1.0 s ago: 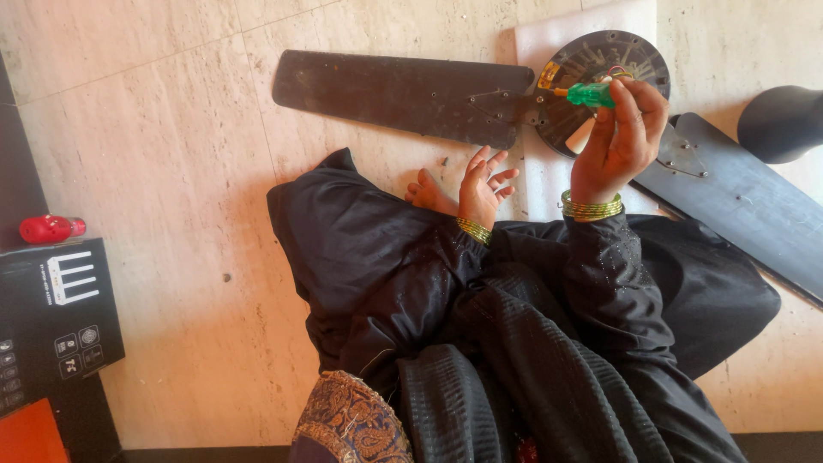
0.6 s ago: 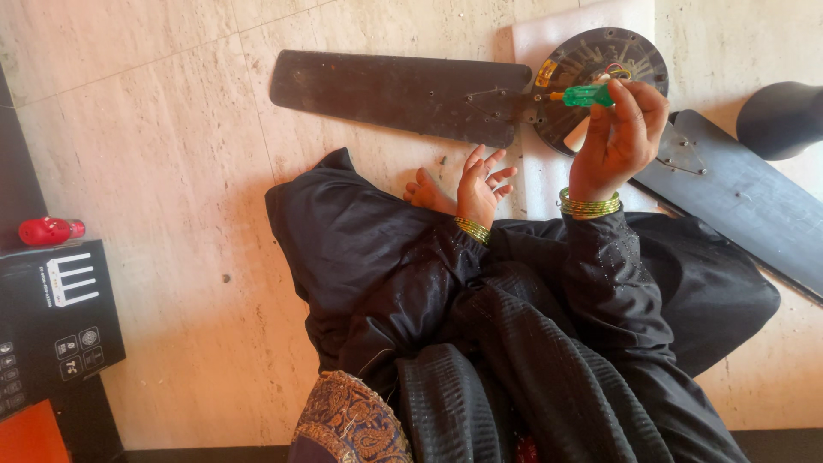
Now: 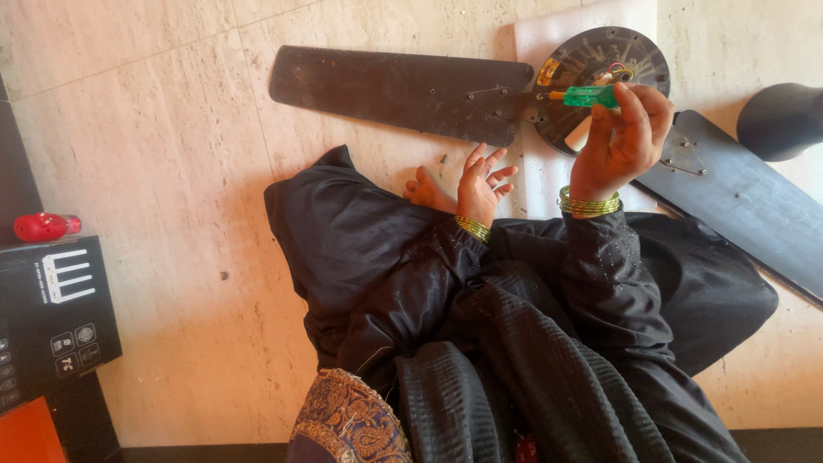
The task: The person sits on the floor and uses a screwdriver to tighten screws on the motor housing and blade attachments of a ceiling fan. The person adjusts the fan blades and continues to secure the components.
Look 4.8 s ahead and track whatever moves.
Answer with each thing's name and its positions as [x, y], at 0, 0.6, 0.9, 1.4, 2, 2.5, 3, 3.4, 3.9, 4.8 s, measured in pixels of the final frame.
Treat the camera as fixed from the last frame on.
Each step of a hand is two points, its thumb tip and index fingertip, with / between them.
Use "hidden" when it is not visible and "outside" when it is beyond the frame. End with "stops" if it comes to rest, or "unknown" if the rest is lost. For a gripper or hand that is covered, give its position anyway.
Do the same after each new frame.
right hand: [599, 100]/[616, 84] [572, 100]/[596, 89] [580, 101]/[605, 98] [590, 101]/[616, 96] [585, 99]/[609, 95] [600, 93]/[609, 71] [601, 94]/[614, 77] [600, 96]/[613, 76] [598, 97]/[607, 77] [586, 96]/[611, 83]

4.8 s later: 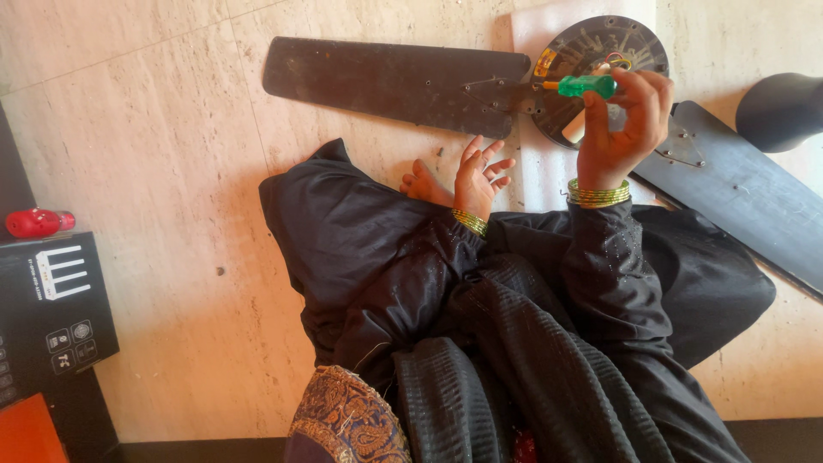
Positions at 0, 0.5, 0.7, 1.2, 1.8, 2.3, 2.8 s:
green-handled screwdriver: [580, 86] [576, 82] [578, 83] [581, 85] [577, 85] [573, 89] [495, 122]
small metal screw: [536, 86] [534, 87] [535, 88] [534, 88] [532, 87] [526, 89] [457, 129]
left hand: [481, 153]/[482, 135] [480, 153]/[480, 135] [480, 153]/[480, 135] [479, 152]/[480, 137] [478, 153]/[478, 137] [478, 154]/[479, 139] [487, 161]/[488, 152]
right hand: [586, 86]/[611, 72] [603, 83]/[610, 66] [603, 85]/[613, 68] [609, 85]/[622, 61] [602, 88]/[612, 68] [599, 93]/[613, 71] [518, 123]/[522, 104]

